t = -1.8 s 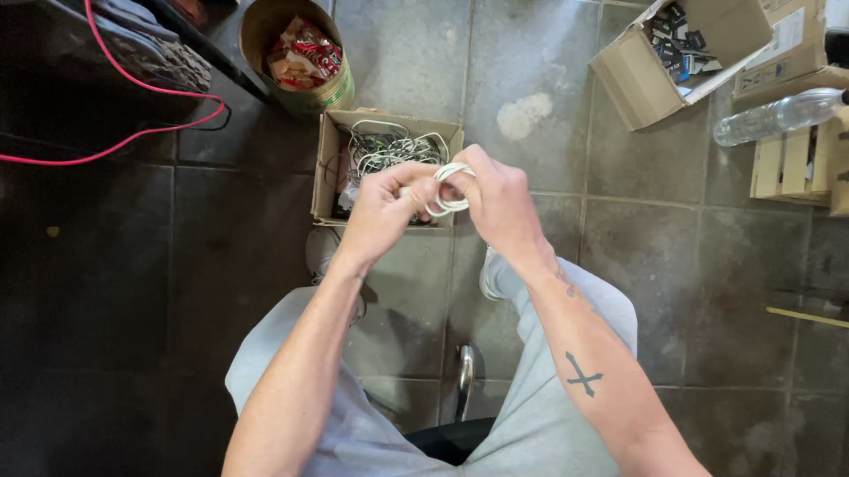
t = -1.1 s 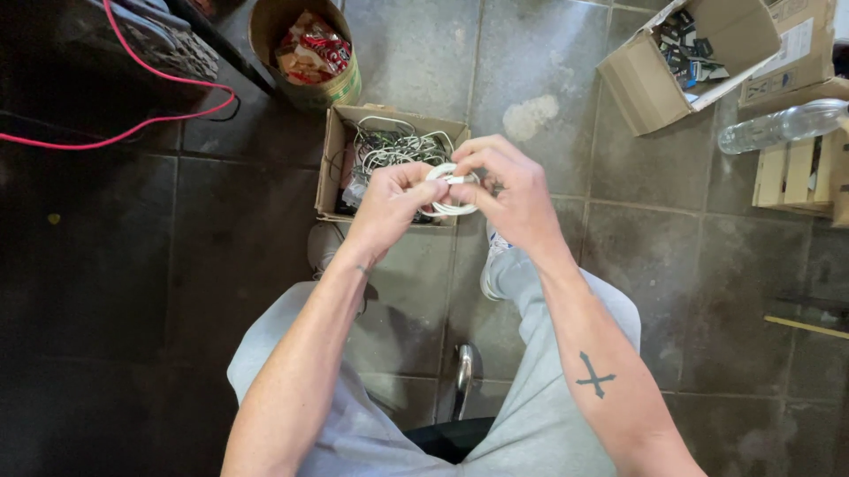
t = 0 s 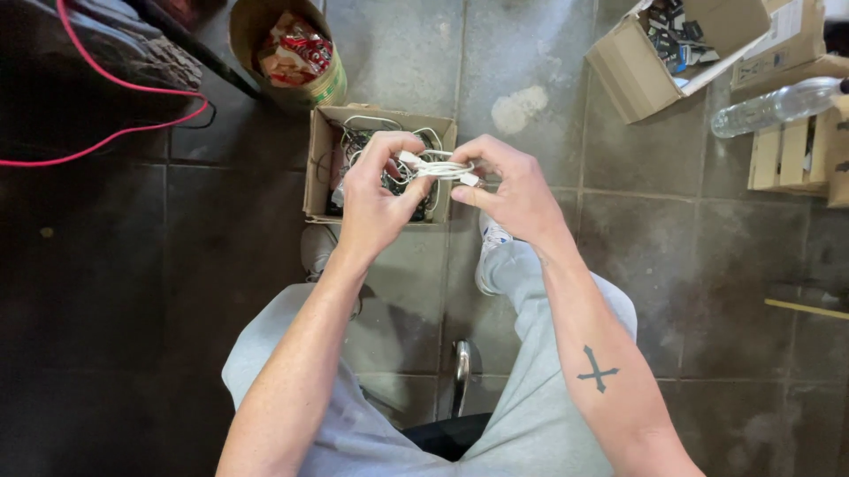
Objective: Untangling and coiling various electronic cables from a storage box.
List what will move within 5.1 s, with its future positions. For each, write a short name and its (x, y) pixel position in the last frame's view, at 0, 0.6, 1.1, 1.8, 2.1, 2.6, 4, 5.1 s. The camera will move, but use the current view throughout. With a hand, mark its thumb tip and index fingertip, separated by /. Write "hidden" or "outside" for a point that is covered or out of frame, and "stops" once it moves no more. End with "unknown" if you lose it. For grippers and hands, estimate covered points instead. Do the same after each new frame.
short white USB cable: (438, 168) (463, 180) (443, 251) (419, 247) stops
thick dark gray cable: hidden hidden hidden hidden hidden (393, 187) (397, 151) (414, 149)
left hand: (434, 172)/(421, 150) (466, 175)/(465, 167) (457, 237)/(455, 229) (400, 207)/(397, 200) (376, 202)/(374, 204) (381, 167)/(378, 179) (381, 180)/(378, 171) (342, 165)/(371, 142)
right hand: (447, 194)/(451, 161) (534, 157)/(534, 130) (519, 140)/(515, 120) (482, 160)/(474, 147) (464, 164)/(457, 154) (463, 161)/(459, 157) (432, 152)/(420, 165) (456, 118)/(434, 124)

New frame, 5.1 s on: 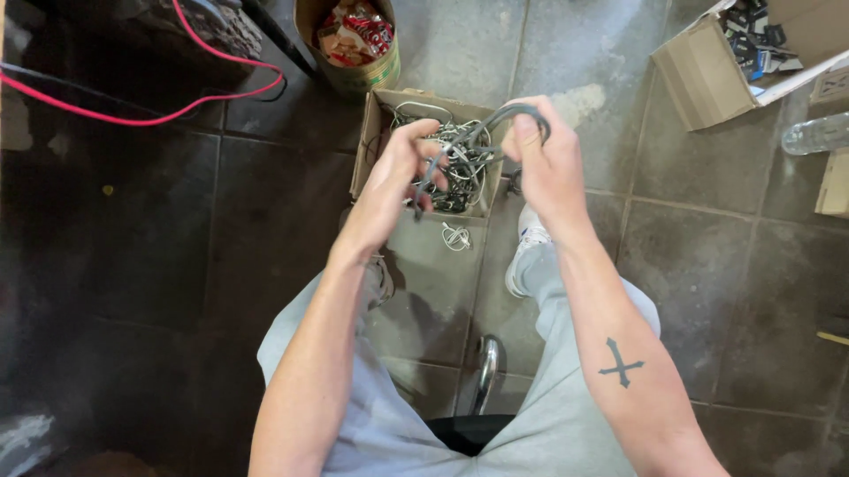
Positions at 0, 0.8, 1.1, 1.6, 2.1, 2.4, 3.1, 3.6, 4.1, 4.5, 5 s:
thick dark gray cable: (480, 136) (465, 196) (460, 178) (399, 158) (397, 161) (393, 158) (303, 132) (302, 113) (441, 160) (394, 148) (318, 182)
long white cable: hidden hidden hidden hidden hidden hidden (435, 234) (442, 238) (478, 210) (463, 235) (456, 150)
left hand: (411, 146)/(435, 127) (453, 158)/(488, 153) (485, 182)/(490, 163) (373, 137)/(434, 148) (367, 133)/(426, 144) (358, 133)/(418, 143) (311, 112)/(326, 114) (342, 101)/(325, 90) (472, 193)/(452, 172) (452, 168)/(436, 152) (316, 235)/(346, 190)
right hand: (528, 108)/(502, 113) (478, 140)/(450, 149) (506, 141)/(465, 130) (469, 154)/(440, 171) (444, 222)/(426, 204) (434, 224)/(429, 214) (470, 207)/(447, 218) (461, 214)/(460, 215) (479, 146)/(483, 141) (444, 204)/(453, 181) (403, 243)/(390, 193)

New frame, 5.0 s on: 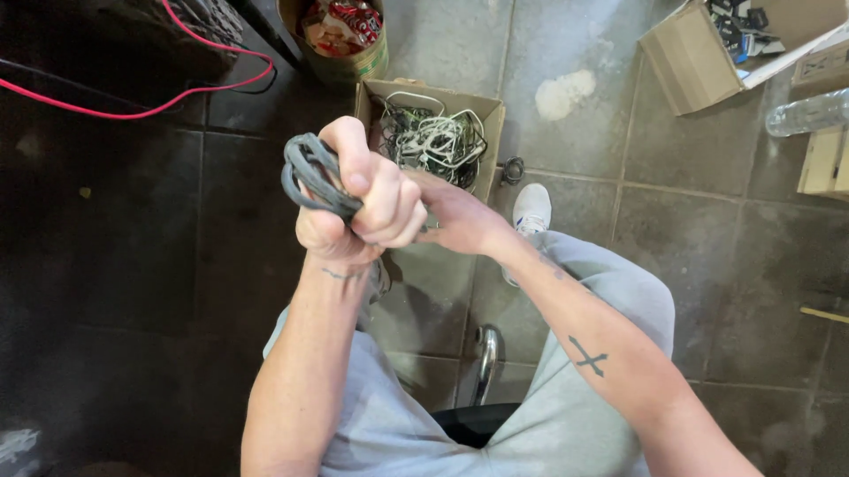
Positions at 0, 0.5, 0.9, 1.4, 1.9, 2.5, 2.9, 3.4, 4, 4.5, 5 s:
thick dark gray cable: (318, 176) (317, 186) (423, 180) (386, 162) (266, 118) (253, 123) (220, 103) (279, 119) (428, 168) stops
long white cable: (438, 146) (438, 146) (438, 146) (438, 146) (395, 247) (390, 199) (413, 184) (416, 164) hidden hidden hidden
left hand: (328, 230)/(356, 182) (395, 139)/(365, 162) (446, 240)/(417, 190) (452, 186)/(433, 162) (305, 84)/(284, 103) (259, 87)/(240, 101) (251, 74)/(222, 78) (292, 87)/(287, 104) (470, 200)/(460, 161) (450, 158)/(465, 169) (421, 121)/(459, 145)
right hand: (404, 237)/(389, 185) (391, 238)/(377, 188) (452, 187)/(447, 195) (440, 171)/(429, 171) (412, 247)/(412, 237) (445, 178)/(433, 178) (467, 158)/(472, 152) (453, 183)/(449, 100) (492, 118)/(481, 106) (504, 122)/(483, 102) (488, 126)/(478, 122)

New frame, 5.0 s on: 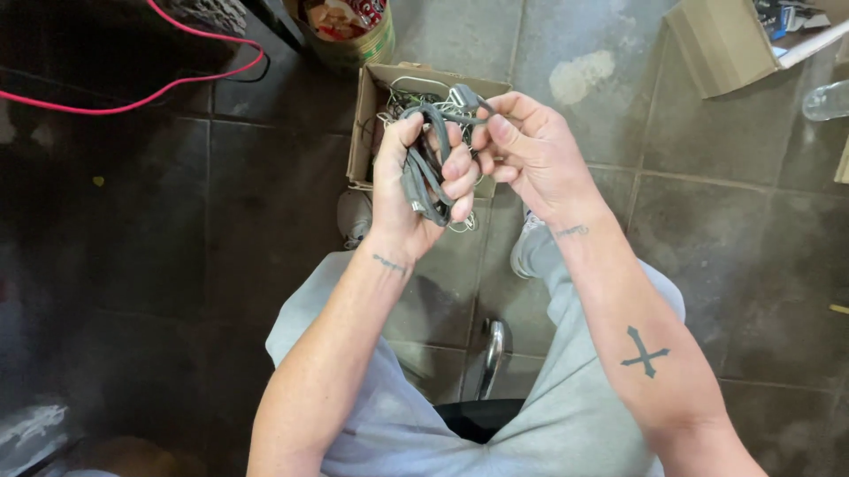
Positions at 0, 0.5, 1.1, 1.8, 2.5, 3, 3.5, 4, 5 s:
thick dark gray cable: (427, 166) (421, 179) (419, 176) (415, 131) (386, 123) (469, 160) (435, 166) (388, 126) hidden
left hand: (418, 113)/(457, 138) (392, 126)/(445, 146) (391, 125)/(444, 143) (463, 126)/(438, 113) (417, 130)/(401, 111) (471, 196)/(445, 87) (451, 194)/(410, 98) (394, 149)/(400, 141) (306, 164)/(316, 163)
right hand: (490, 116)/(480, 112) (488, 122)/(481, 124) (480, 128)/(475, 129) (471, 125)/(467, 136) (456, 166)/(445, 141) (493, 126)/(447, 144) (439, 136)/(424, 151) (198, 119)/(139, 68) outside

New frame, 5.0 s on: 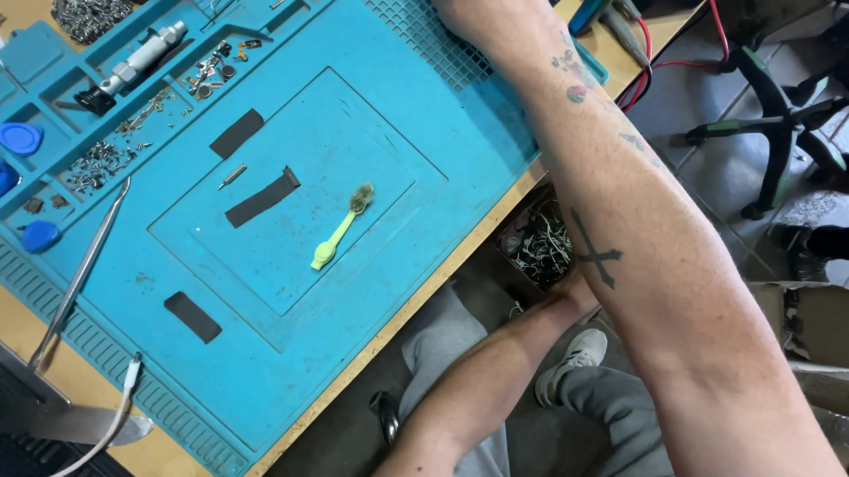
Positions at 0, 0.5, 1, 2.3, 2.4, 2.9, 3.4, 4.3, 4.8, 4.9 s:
thick dark gray cable: hidden hidden hidden (664, 293) (668, 276) (655, 324) (623, 249) (587, 276) (666, 263) (650, 244)
rubber band: hidden hidden hidden (744, 297) (714, 311) (720, 322) (708, 334) (653, 308) (652, 293) (642, 288)
left hand: (521, 221)/(513, 222) (571, 222)/(556, 227) (597, 220)/(578, 230) (671, 318)/(662, 310) (681, 310)/(668, 302) (658, 353)/(638, 344) (630, 276)/(614, 259) (593, 295)/(585, 279) (667, 271)/(662, 264) (652, 248)/(644, 249)

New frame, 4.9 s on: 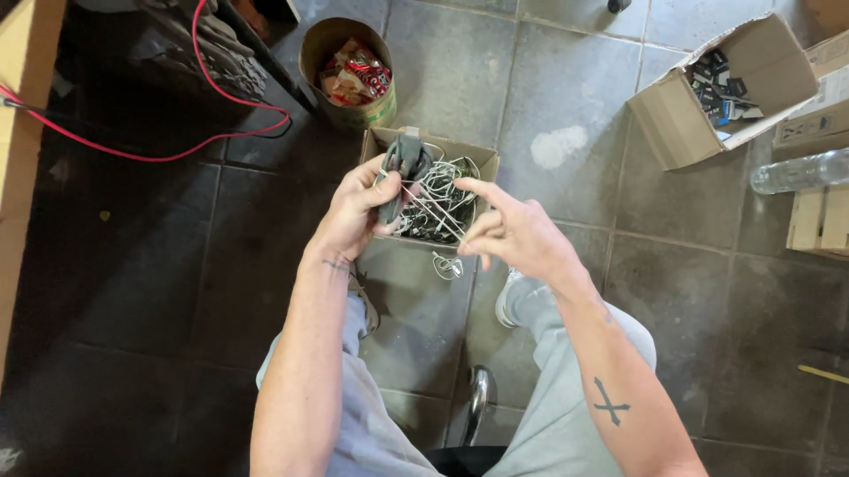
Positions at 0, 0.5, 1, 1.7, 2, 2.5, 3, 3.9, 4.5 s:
thick dark gray cable: (402, 168) (438, 170) (440, 214) (434, 179) (453, 206) (387, 284) (390, 278) (397, 267) (397, 267)
long white cable: hidden hidden hidden hidden hidden hidden (406, 204) (431, 221) (490, 162)
rubber band: (432, 212) (470, 200) (455, 213) (415, 184) (433, 211) hidden hidden hidden hidden
left hand: (403, 172)/(414, 170) (445, 188)/(426, 146) (440, 232)/(451, 200) (438, 185)/(445, 176) (453, 224)/(442, 213) (390, 287)/(372, 286) (396, 216)/(394, 213) (435, 202)/(439, 201) (406, 206)/(403, 223)
right hand: (469, 251)/(454, 186) (491, 197)/(493, 152) (441, 239)/(483, 146) (512, 162)/(484, 161) (496, 176)/(480, 167) (486, 186)/(474, 171) (492, 180)/(479, 167) (446, 200)/(430, 163) (552, 153)/(548, 166)

